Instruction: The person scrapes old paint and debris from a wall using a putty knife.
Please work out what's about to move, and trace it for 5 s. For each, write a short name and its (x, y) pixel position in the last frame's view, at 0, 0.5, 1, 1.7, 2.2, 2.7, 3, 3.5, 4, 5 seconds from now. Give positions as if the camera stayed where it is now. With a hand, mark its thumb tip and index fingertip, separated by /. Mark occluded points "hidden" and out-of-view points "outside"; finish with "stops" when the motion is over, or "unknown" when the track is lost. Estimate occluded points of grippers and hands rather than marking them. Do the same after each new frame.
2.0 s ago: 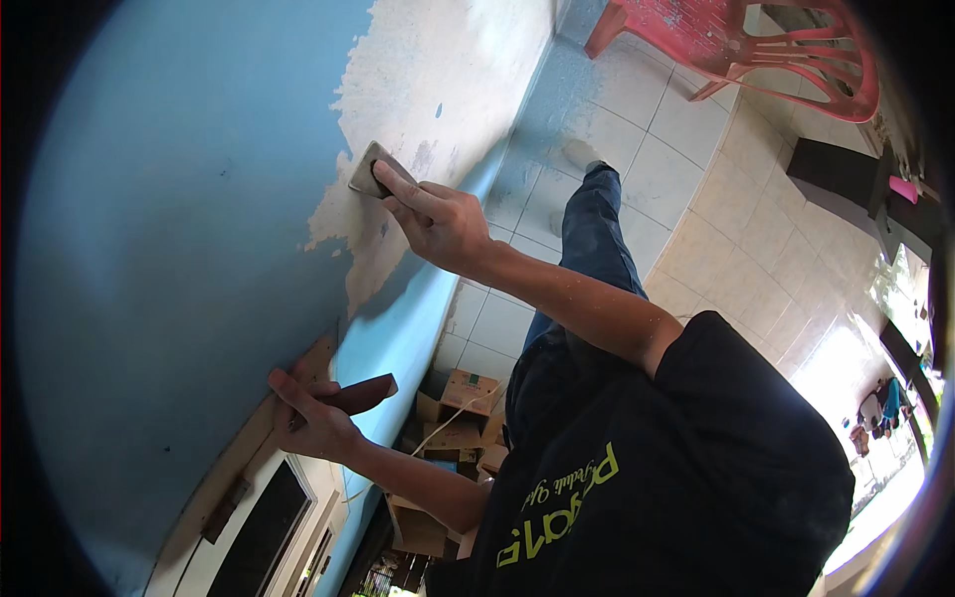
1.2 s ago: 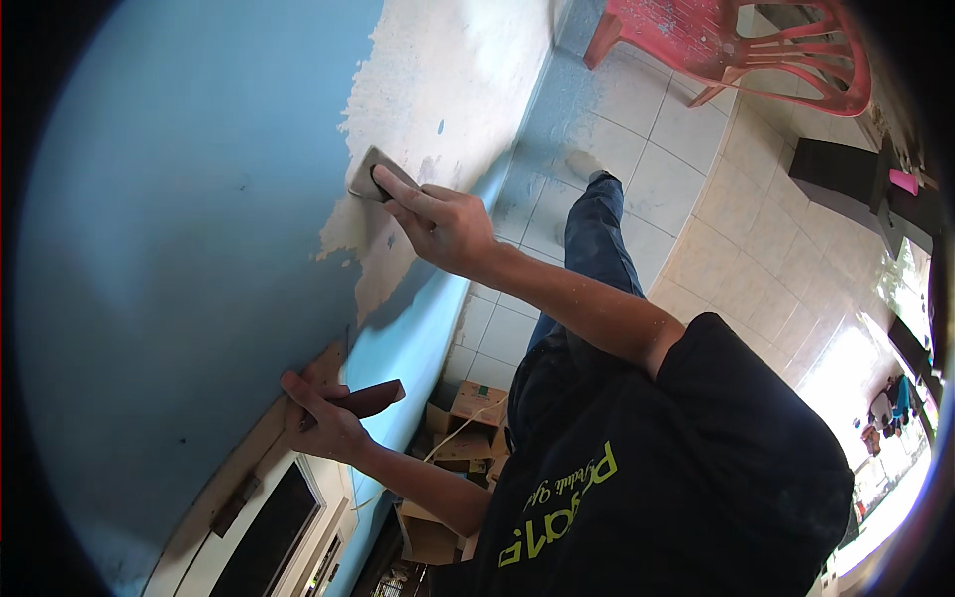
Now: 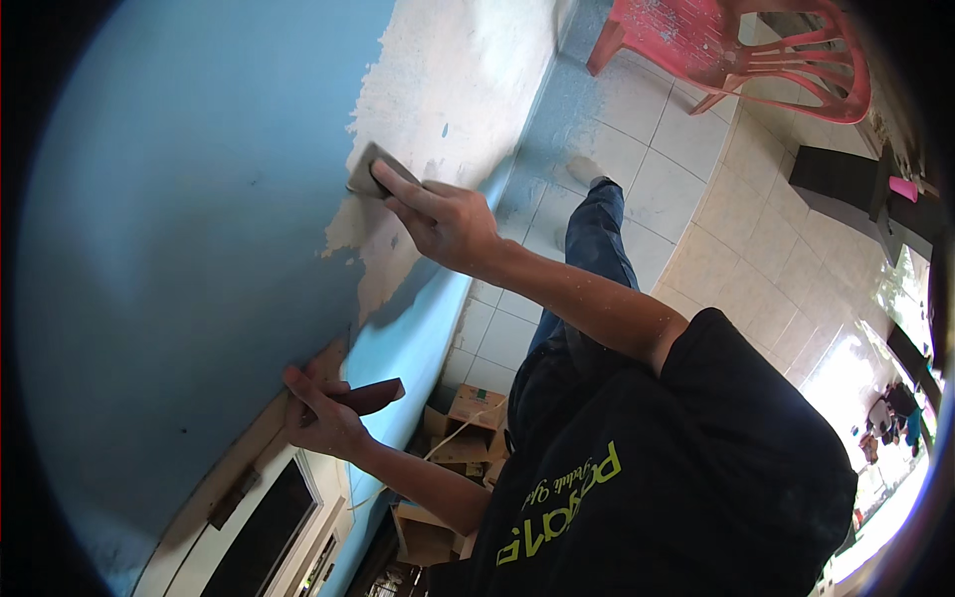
metal putty knife: (389, 175) (379, 156) (390, 173) (388, 212) (371, 202) (382, 213) (380, 212) (371, 184) (362, 160) (436, 173)
right hand: (394, 208)/(380, 165) (382, 192)/(370, 145) (390, 207)/(377, 161) (391, 245)/(377, 201) (376, 242)/(365, 195) (380, 240)/(368, 194) (380, 242)/(367, 198) (379, 221)/(366, 176) (364, 199)/(355, 145) (436, 167)/(436, 152)

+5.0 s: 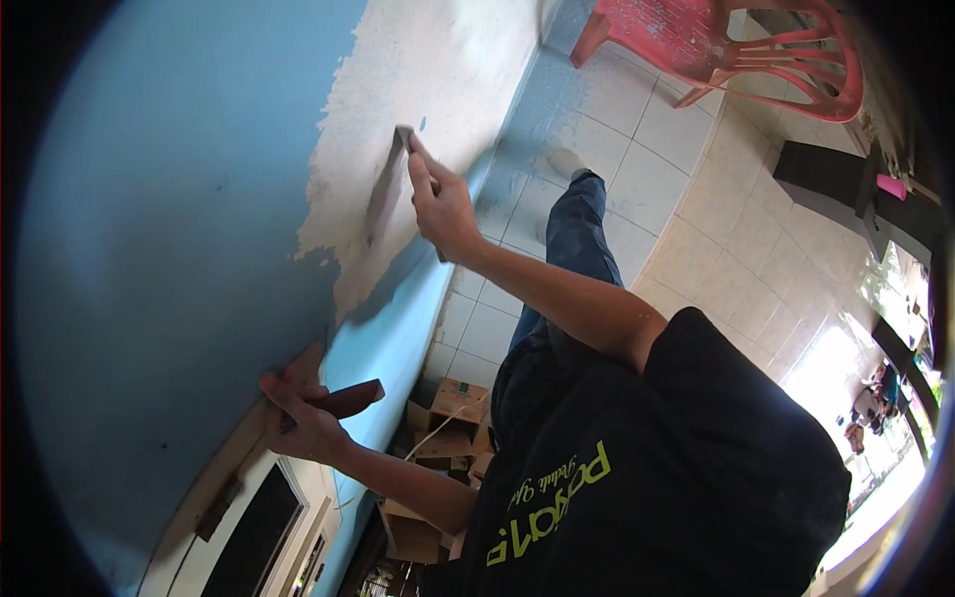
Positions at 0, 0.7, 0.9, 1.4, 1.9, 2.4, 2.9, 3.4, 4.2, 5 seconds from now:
metal putty knife: (413, 167) (425, 167) (423, 165) (427, 157) (424, 159) (436, 142) (429, 358) (481, 398) (508, 395) (503, 389)
folded reddish-brown sandpaper: (342, 401) (341, 403) (342, 402) (341, 400) (340, 399) (341, 397) (407, 385) (465, 420) (465, 420) (469, 412)
left hand: (262, 377)/(291, 373) (262, 376)/(288, 378) (261, 370)/(287, 370) (263, 369)/(288, 370) (264, 367)/(289, 369) (262, 363)/(289, 362) (340, 400)/(341, 356) (414, 453)/(400, 409) stops
right hand: (413, 160)/(414, 145) (422, 158)/(414, 153) (425, 150)/(417, 148) (427, 149)/(422, 150) (420, 153)/(414, 153) (435, 129)/(425, 138) (444, 370)/(413, 351) (494, 407)/(470, 395) (530, 399)/(494, 388) (524, 394)/(483, 383)

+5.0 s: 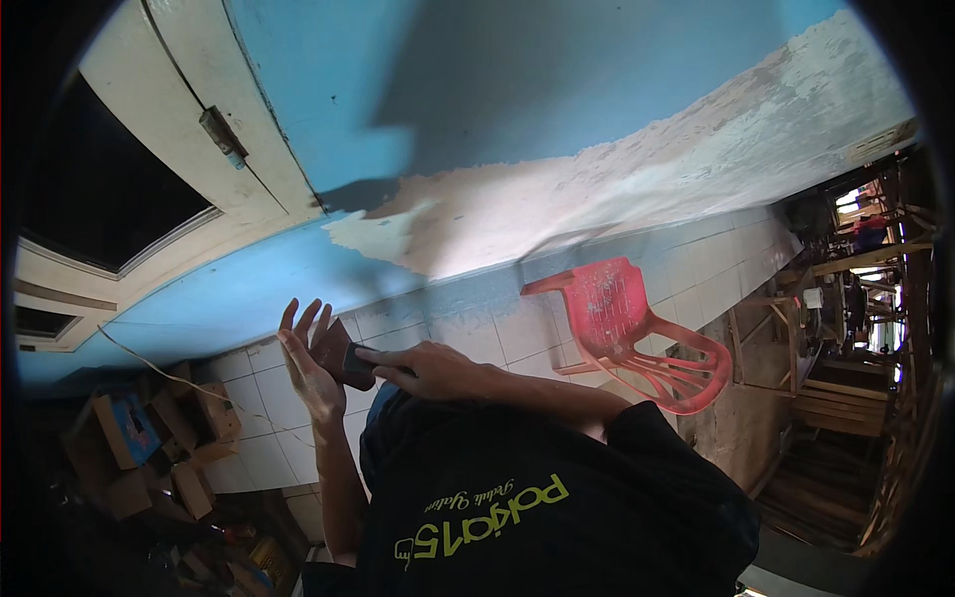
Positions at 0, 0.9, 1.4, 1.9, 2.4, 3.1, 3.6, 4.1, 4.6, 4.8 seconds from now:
metal putty knife: (370, 361) (384, 291) (415, 233) (395, 232) (394, 232) (394, 238) (393, 232) (380, 229) stops
folded reddish-brown sandpaper: (337, 352) (298, 349) (307, 322) (290, 313) (307, 282) (303, 279) (301, 278) (297, 276) stops
left hand: (276, 336)/(295, 301) (247, 319)/(276, 304) (275, 262)/(302, 277) (290, 230)/(288, 263) (317, 200)/(309, 226) (312, 196)/(307, 211) (312, 202)/(308, 219) (300, 204)/(302, 223) (297, 198)/(299, 223) (298, 196)/(298, 223)
right hand: (381, 374)/(359, 348) (382, 304)/(391, 295) (411, 234)/(409, 255) (386, 227)/(389, 250) (382, 226)/(387, 246) (382, 230)/(386, 250) (382, 227)/(387, 245) (369, 225)/(372, 234) (374, 222)/(376, 235) (374, 229)/(377, 250)

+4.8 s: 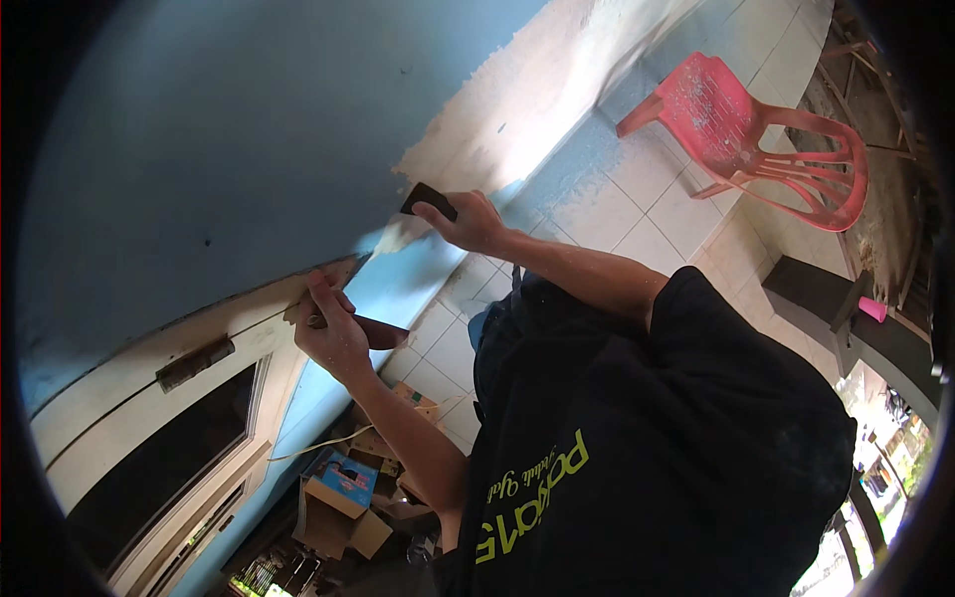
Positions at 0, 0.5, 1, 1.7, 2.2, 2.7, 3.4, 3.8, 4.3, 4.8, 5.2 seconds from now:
metal putty knife: (434, 204) (444, 199) (437, 187) (450, 189) (426, 179) (444, 181) (452, 179) (451, 175) (443, 175) (449, 182) (429, 184)
right hand: (420, 211)/(441, 222) (424, 205)/(444, 210) (420, 195)/(442, 197) (426, 192)/(450, 203) (413, 187)/(437, 195) (423, 188)/(447, 197) (430, 186)/(450, 187) (428, 183)/(455, 189) (428, 184)/(458, 187) (422, 189)/(447, 190) (413, 197)/(444, 196)

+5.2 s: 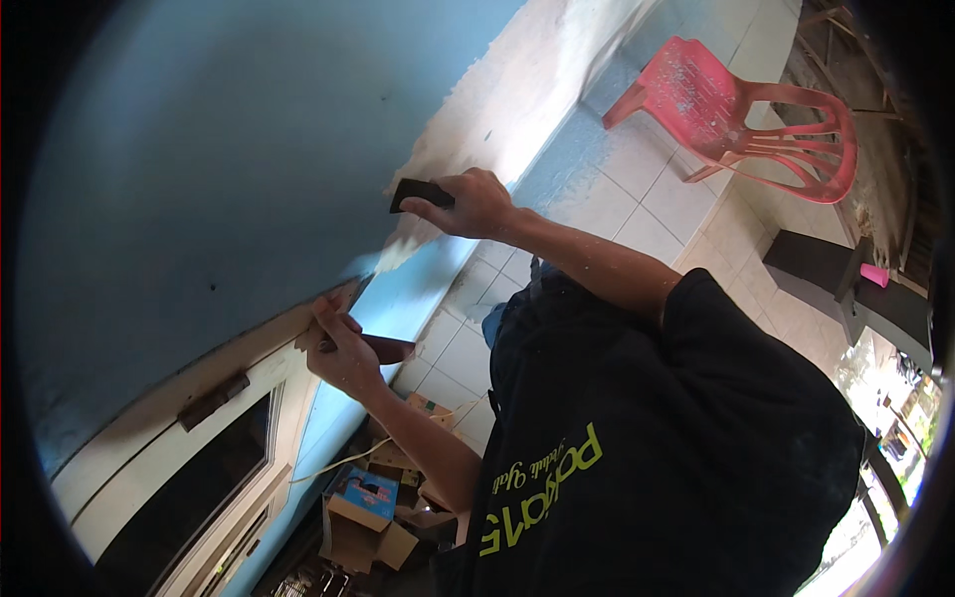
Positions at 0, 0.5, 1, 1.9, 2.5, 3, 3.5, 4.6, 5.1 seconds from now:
metal putty knife: (425, 197) (435, 194) (425, 197) (441, 190) (438, 184) (442, 187) (429, 243) (464, 325) (452, 233)
folded reddish-brown sandpaper: (382, 348) (383, 349) (383, 348) (383, 349) (383, 350) (383, 349) (404, 336) (401, 364) (392, 373)
left hand: (317, 299)/(344, 304) (318, 299)/(346, 302) (318, 298)/(347, 308) (317, 300)/(344, 307) (317, 299)/(346, 305) (316, 299)/(345, 306) (332, 355)/(357, 312) (332, 396)/(362, 344) (314, 398)/(359, 361)
right hand: (411, 211)/(441, 207) (415, 208)/(444, 205) (411, 207)/(443, 211) (418, 206)/(448, 206) (421, 197)/(455, 202) (423, 198)/(461, 202) (442, 249)/(452, 249) (480, 328)/(462, 317) (456, 245)/(464, 247)

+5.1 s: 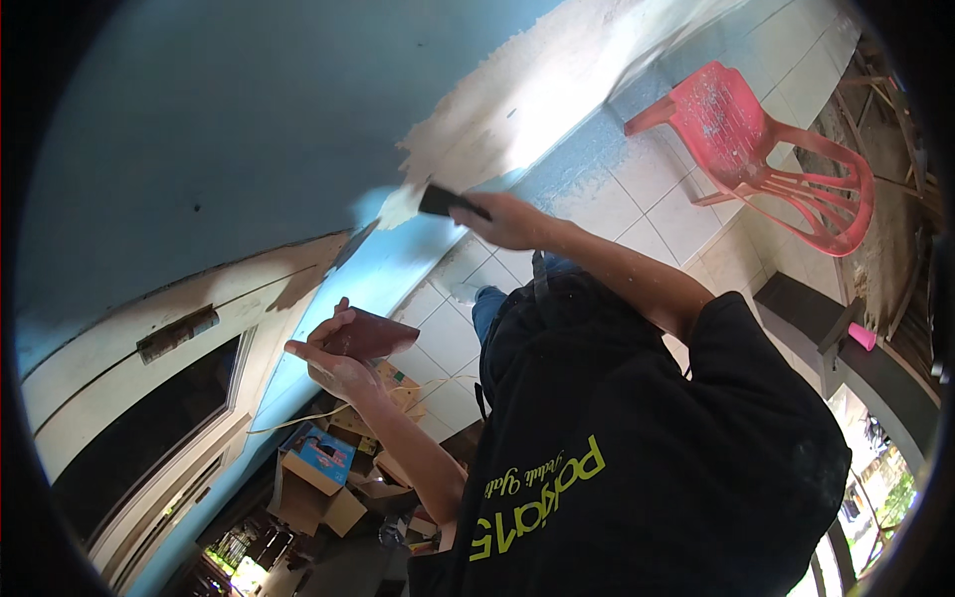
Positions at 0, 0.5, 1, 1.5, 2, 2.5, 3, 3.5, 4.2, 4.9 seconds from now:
metal putty knife: (454, 204) (433, 176) (418, 203) (416, 199) (414, 206) (399, 211) (411, 207) (404, 203) (409, 199) (402, 192)
folded reddish-brown sandpaper: (367, 336) (367, 323) (351, 329) (332, 355) (335, 347) (331, 324) (336, 316) stops
left hand: (284, 350)/(335, 318) (278, 305)/(342, 309) (259, 304)/(320, 316) (257, 327)/(308, 337) (281, 293)/(312, 323) (276, 253)/(303, 294) (287, 241)/(306, 291) stops
right hand: (455, 216)/(463, 221) (420, 185)/(439, 196) (400, 207)/(414, 212) (399, 203)/(416, 216) (396, 209)/(411, 223) (383, 218)/(403, 230) (388, 211)/(404, 223) (387, 207)/(403, 223) (393, 205)/(409, 220) (387, 197)/(403, 215)

